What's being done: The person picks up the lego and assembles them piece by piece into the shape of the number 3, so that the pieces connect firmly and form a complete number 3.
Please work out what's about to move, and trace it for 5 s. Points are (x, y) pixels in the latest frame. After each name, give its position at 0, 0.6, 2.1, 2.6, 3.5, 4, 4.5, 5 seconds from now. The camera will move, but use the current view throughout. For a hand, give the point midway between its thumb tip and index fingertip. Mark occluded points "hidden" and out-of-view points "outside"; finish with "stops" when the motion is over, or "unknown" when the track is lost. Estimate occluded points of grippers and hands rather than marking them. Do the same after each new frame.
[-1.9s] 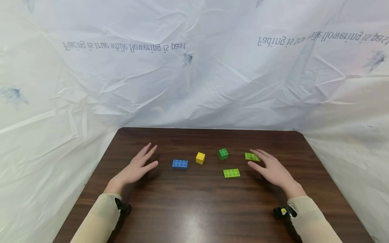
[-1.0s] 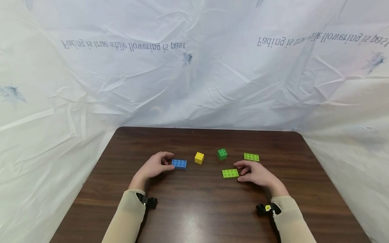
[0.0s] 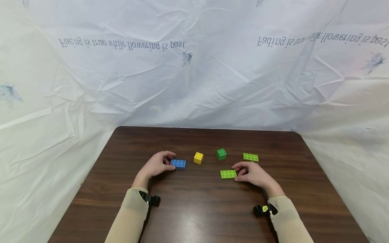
yellow square lego brick: (198, 158) (198, 158) (199, 158) (199, 158) (203, 158) (211, 161) (220, 167) (226, 170)
left hand: (176, 163) (175, 162) (201, 158) (203, 159) (208, 159) (216, 162) (225, 167) (232, 172)

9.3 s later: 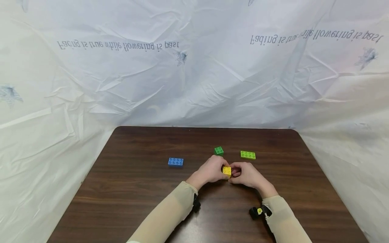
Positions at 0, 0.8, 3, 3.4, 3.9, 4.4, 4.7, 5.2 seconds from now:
left hand: (231, 175) (231, 175) (230, 174) (230, 173) (225, 171) (213, 170) (206, 168) (195, 168)

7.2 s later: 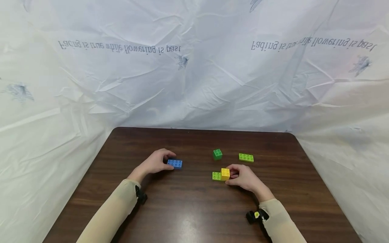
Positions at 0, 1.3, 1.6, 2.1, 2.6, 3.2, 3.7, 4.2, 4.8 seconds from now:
blue rectangular lego brick: (174, 164) (175, 167) (176, 166) (175, 164) (175, 164) (176, 163) (182, 162) (190, 164) (198, 168)
left hand: (175, 163) (179, 168) (179, 168) (178, 167) (180, 168) (181, 166) (187, 164) (196, 167) (204, 171)

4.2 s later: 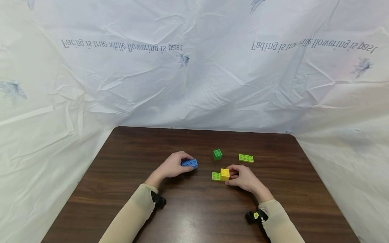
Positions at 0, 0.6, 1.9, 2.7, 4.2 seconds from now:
blue rectangular lego brick: (190, 164) (197, 168) (220, 173) (222, 171) (223, 171)
left hand: (194, 165) (203, 170) (226, 175) (229, 172) (231, 173)

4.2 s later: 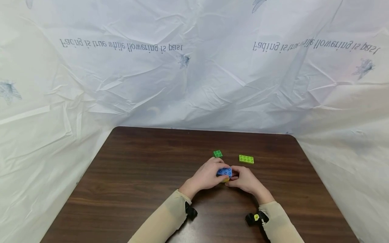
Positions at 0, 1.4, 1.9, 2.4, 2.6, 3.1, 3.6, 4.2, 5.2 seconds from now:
left hand: (231, 174) (229, 173) (229, 173) (229, 174) (230, 174) (229, 174) (229, 174) (228, 170) (216, 155)

